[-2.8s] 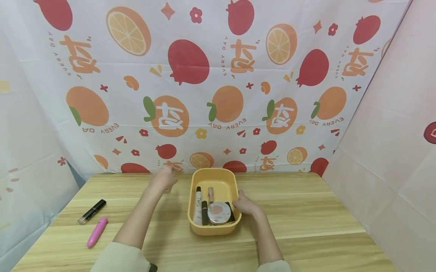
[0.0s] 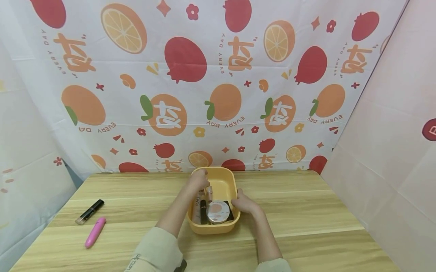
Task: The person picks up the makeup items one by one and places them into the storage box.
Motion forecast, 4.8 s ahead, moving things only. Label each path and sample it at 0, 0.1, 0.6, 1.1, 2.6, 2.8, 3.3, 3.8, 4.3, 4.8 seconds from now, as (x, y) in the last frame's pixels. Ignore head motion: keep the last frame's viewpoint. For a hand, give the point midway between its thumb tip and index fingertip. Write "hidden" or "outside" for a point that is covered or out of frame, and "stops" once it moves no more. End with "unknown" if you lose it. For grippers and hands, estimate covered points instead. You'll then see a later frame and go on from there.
left hand: (196, 180) (196, 180) (195, 181) (192, 181) (188, 177) (186, 177) (185, 178) (182, 178) (177, 179) (168, 180)

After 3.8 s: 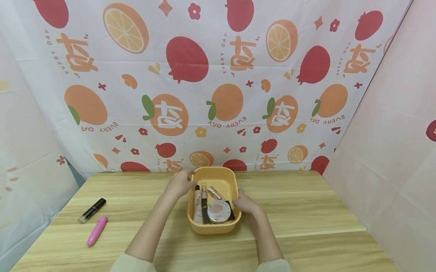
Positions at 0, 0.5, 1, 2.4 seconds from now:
left hand: (183, 178) (178, 179) (169, 180) (130, 188)

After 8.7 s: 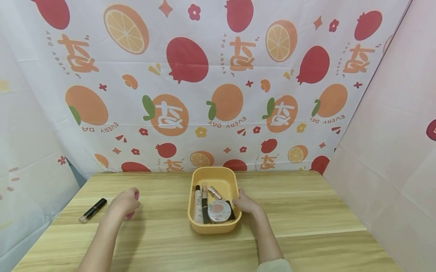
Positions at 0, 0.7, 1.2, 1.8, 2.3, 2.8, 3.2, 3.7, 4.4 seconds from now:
pink mascara tube: (133, 205) (139, 204) (143, 202) (148, 202) (156, 201) (161, 199) (164, 198) (167, 197) (176, 192)
left hand: (122, 199) (128, 198) (132, 196) (137, 196) (147, 195) (151, 193) (155, 192) (157, 191) (168, 187)

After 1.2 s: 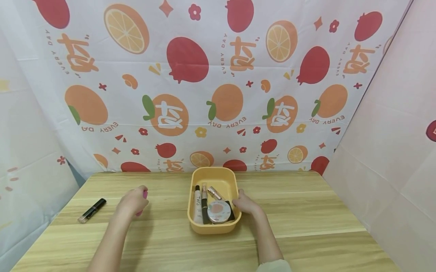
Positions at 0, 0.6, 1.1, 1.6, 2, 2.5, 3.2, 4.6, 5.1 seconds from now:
pink mascara tube: (142, 202) (147, 202) (155, 201) (161, 199) (163, 198) (166, 197) (175, 193) (186, 188) (193, 188)
left hand: (132, 196) (137, 196) (147, 195) (151, 193) (154, 192) (157, 191) (168, 187) (179, 181) (184, 181)

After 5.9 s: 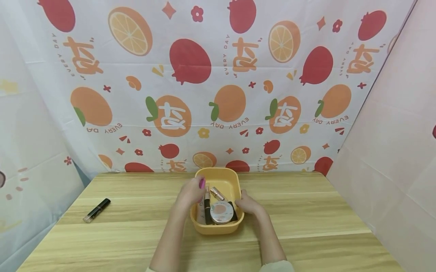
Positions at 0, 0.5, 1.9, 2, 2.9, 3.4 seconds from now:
pink mascara tube: (200, 190) (205, 205) (205, 209) stops
left hand: (192, 183) (193, 186) (175, 188) (173, 188) (145, 191) (134, 194)

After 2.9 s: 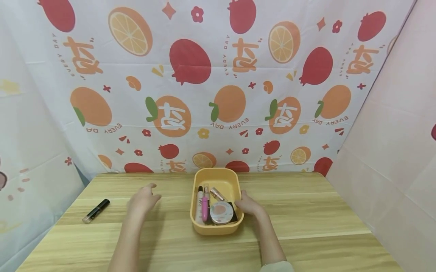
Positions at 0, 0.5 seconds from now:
left hand: (144, 191) (134, 194)

